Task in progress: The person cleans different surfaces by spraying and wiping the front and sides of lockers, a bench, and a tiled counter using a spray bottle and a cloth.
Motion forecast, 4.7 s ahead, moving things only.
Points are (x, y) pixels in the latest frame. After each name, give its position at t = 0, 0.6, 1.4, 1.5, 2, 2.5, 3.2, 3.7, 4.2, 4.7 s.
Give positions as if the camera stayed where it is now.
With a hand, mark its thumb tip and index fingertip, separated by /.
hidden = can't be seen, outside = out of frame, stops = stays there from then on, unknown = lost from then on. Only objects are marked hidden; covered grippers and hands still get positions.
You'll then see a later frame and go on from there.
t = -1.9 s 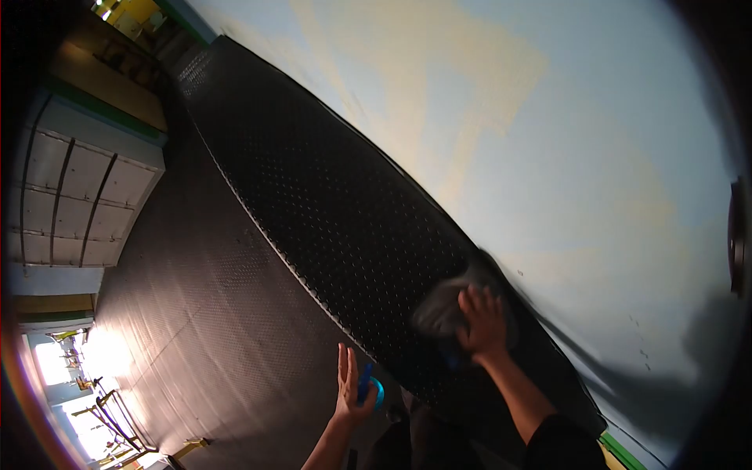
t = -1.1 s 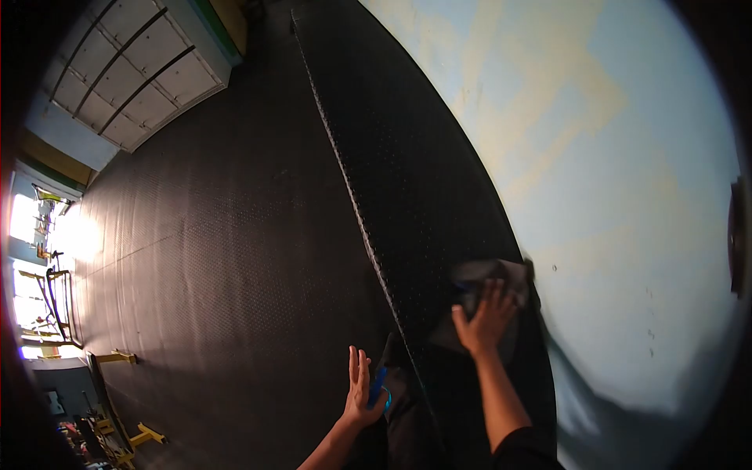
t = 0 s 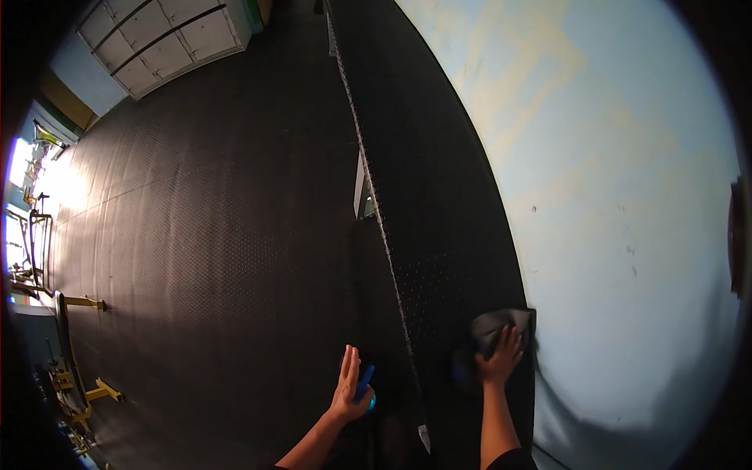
blue spray bottle: (368, 391) (429, 416) (449, 452) (449, 457) (446, 458) outside outside outside outside outside
gray and blue cloth: (496, 341) (515, 344) (534, 344) (506, 361) (534, 360) (533, 422) (546, 433) (523, 459) (475, 462) outside
left hand: (366, 390)/(354, 350) (422, 409)/(418, 374) (443, 449)/(441, 418) (442, 455)/(443, 425) (442, 458)/(439, 426) outside/(434, 451) outside outside outside outside
right hand: (475, 349)/(505, 327) (493, 363)/(519, 332) (516, 350)/(541, 323) (480, 377)/(504, 346) (522, 365)/(546, 345) (522, 433)/(542, 409) (533, 435)/(556, 423) (513, 468)/(528, 455) (477, 461)/(474, 453) outside

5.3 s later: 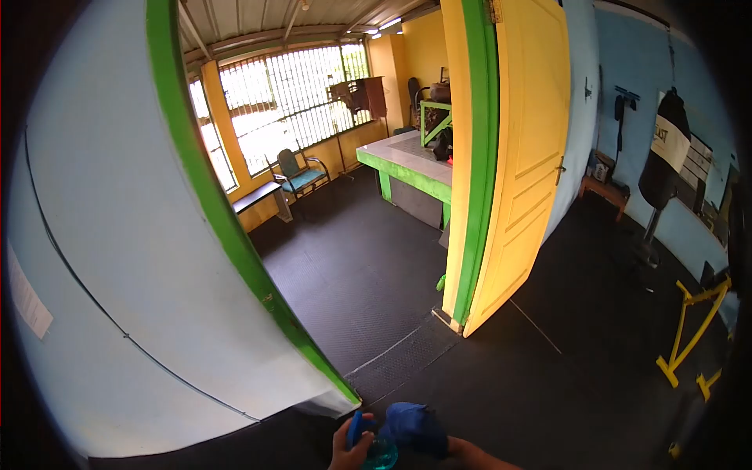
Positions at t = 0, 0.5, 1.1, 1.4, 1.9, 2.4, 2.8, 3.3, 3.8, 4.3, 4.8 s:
blue spray bottle: (370, 445) (429, 348) (395, 262) (380, 239) (370, 209) (430, 189) (460, 196) (441, 191) (423, 181) (401, 171) (385, 160)
gray and blue cloth: (415, 429) (464, 334) (412, 238) (404, 226) (397, 172) (446, 175) (467, 177) (464, 171) (446, 159) (420, 145) (417, 148)
left hand: (370, 434)/(362, 413) (449, 346)/(433, 331) (395, 252)/(392, 250) (380, 231)/(376, 229) (373, 205)/(371, 202) (433, 188)/(439, 188) (466, 195)/(471, 197) (446, 190)/(448, 192) (427, 179)/(429, 181) (407, 169)/(408, 170) (388, 158)/(387, 158)
right hand: (393, 445)/(406, 437) (432, 322)/(441, 316) (394, 232)/(401, 233) (407, 215)/(401, 221) (410, 165)/(396, 168) (462, 176)/(451, 170) (463, 174)/(466, 178) (465, 171)/(466, 170) (443, 162)/(444, 159) (416, 145)/(420, 146) (416, 147)/(414, 151)

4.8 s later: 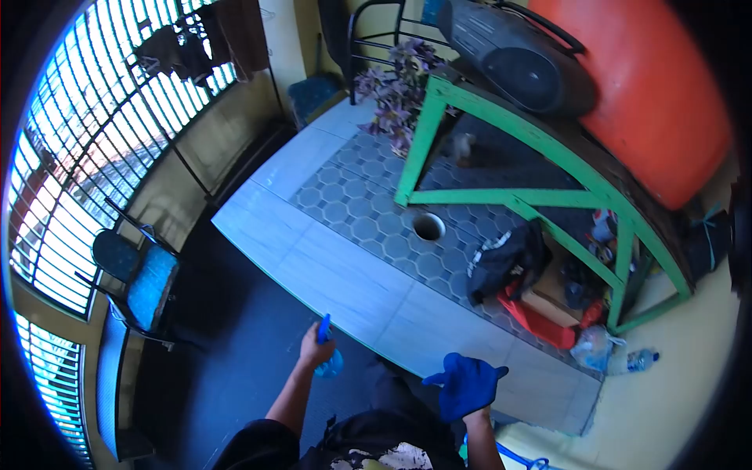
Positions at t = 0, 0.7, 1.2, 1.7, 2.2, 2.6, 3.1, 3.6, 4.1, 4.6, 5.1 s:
blue spray bottle: (328, 354) (257, 288) (262, 208) (274, 221) (260, 283) (323, 316) (328, 297) (287, 237) (303, 167) (310, 256) (406, 345)
gray and blue cloth: (466, 385) (399, 262) (320, 260) (297, 309) (347, 305) (455, 361) (481, 417) (430, 285) (314, 174) (374, 268) (479, 461)
left hand: (330, 339)/(326, 327) (258, 276)/(255, 268) (267, 191)/(270, 188) (282, 211)/(287, 201) (265, 280)/(273, 264) (339, 310)/(350, 301) (337, 282)/(337, 276) (295, 222)/(295, 218) (309, 153)/(311, 151) (319, 252)/(330, 237) (416, 339)/(431, 324)
right hand: (460, 371)/(449, 374) (378, 253)/(384, 246) (306, 236)/(309, 235) (302, 234)/(304, 231) (338, 283)/(343, 281) (462, 367)/(472, 360) (486, 406)/(488, 402) (419, 277)/(424, 272) (331, 153)/(338, 149) (378, 252)/(389, 243) (483, 437)/(492, 439)

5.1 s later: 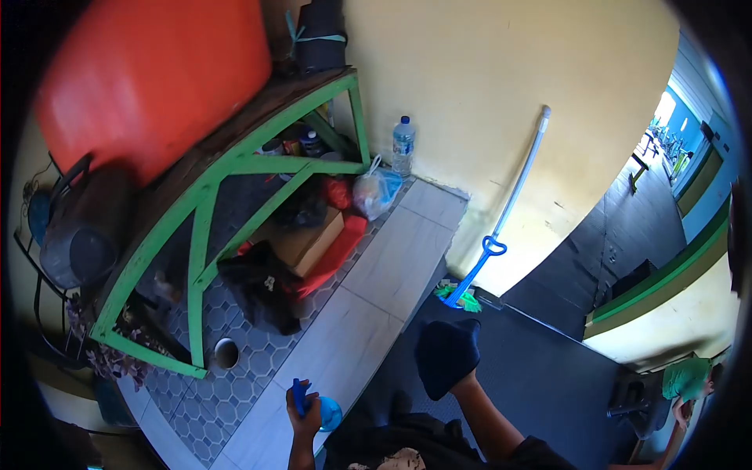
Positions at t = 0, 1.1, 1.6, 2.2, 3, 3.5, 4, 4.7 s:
blue spray bottle: (322, 410) (393, 286) (409, 271) (418, 283) (423, 306) (419, 322) (409, 356) (388, 391)
gray and blue cloth: (447, 356) (441, 215) (435, 203) (433, 204) (405, 249) (405, 229) (399, 247) (367, 287)
left hand: (316, 400)/(303, 385) (388, 284)/(373, 275) (405, 271)/(390, 264) (413, 285)/(398, 275) (418, 309)/(400, 302) (413, 325)/(395, 318) (404, 356)/(389, 354) (384, 391)/(369, 387)
right hand: (418, 354)/(423, 343) (431, 208)/(450, 192) (411, 199)/(422, 184) (415, 206)/(417, 187) (396, 274)/(379, 258) (389, 247)/(373, 223) (388, 272)/(373, 251) (346, 298)/(336, 277)

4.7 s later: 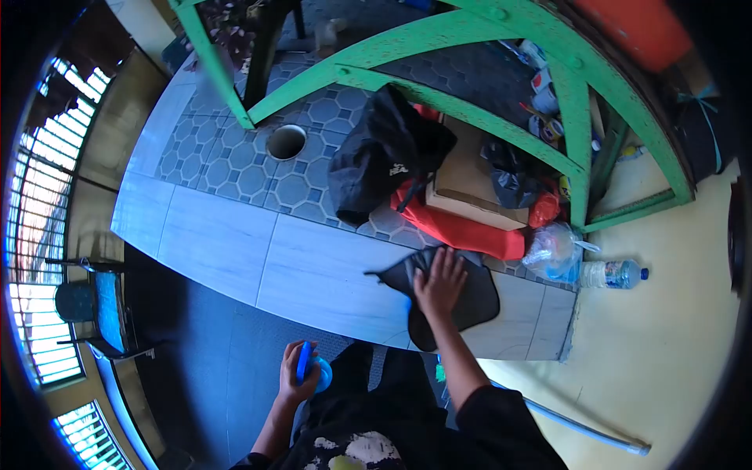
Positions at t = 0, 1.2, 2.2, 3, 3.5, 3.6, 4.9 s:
blue spray bottle: (315, 370) (255, 376) (200, 345) (174, 319) (167, 329) (167, 328) (119, 308)
gray and blue cloth: (442, 295) (373, 283) (272, 275) (265, 217) (223, 255) (232, 242) (179, 244)
left hand: (314, 365)/(312, 347) (253, 372)/(247, 354) (200, 342)/(193, 325) (174, 316)/(170, 301) (168, 326)/(161, 311) (166, 325)/(160, 311) (120, 306)/(115, 293)
right hand: (420, 272)/(443, 249) (340, 278)/(354, 246) (249, 298)/(246, 267) (237, 230)/(245, 198) (208, 275)/(202, 249) (217, 252)/(213, 224) (175, 248)/(175, 221)

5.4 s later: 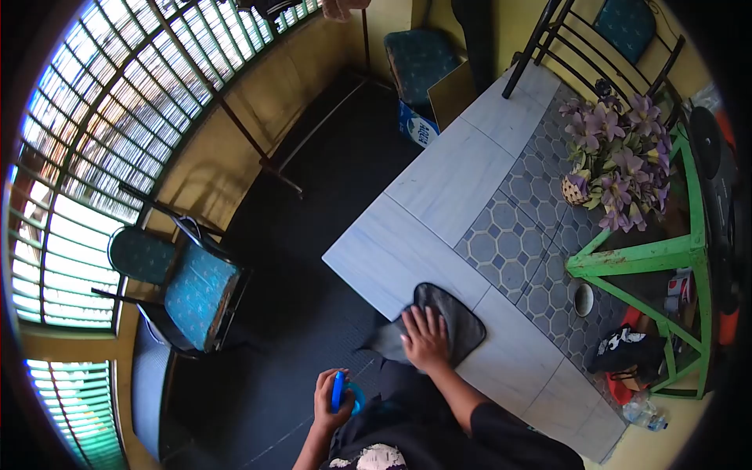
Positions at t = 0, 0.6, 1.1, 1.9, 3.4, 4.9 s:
blue spray bottle: (348, 396) (320, 337) (300, 312) (236, 254) (347, 156) (443, 91)
gray and blue cloth: (429, 329) (400, 292) (406, 251) (363, 253) (424, 245) (481, 182)
left hand: (348, 392)/(346, 375) (320, 333)/(318, 315) (302, 310)/(304, 291) (240, 257)/(249, 236) (350, 160)/(368, 155) (445, 94)/(460, 95)
right hand: (402, 338)/(406, 313) (368, 295)/(378, 269) (374, 236)/(405, 217) (326, 243)/(345, 221) (426, 221)/(456, 231) (490, 166)/(509, 186)

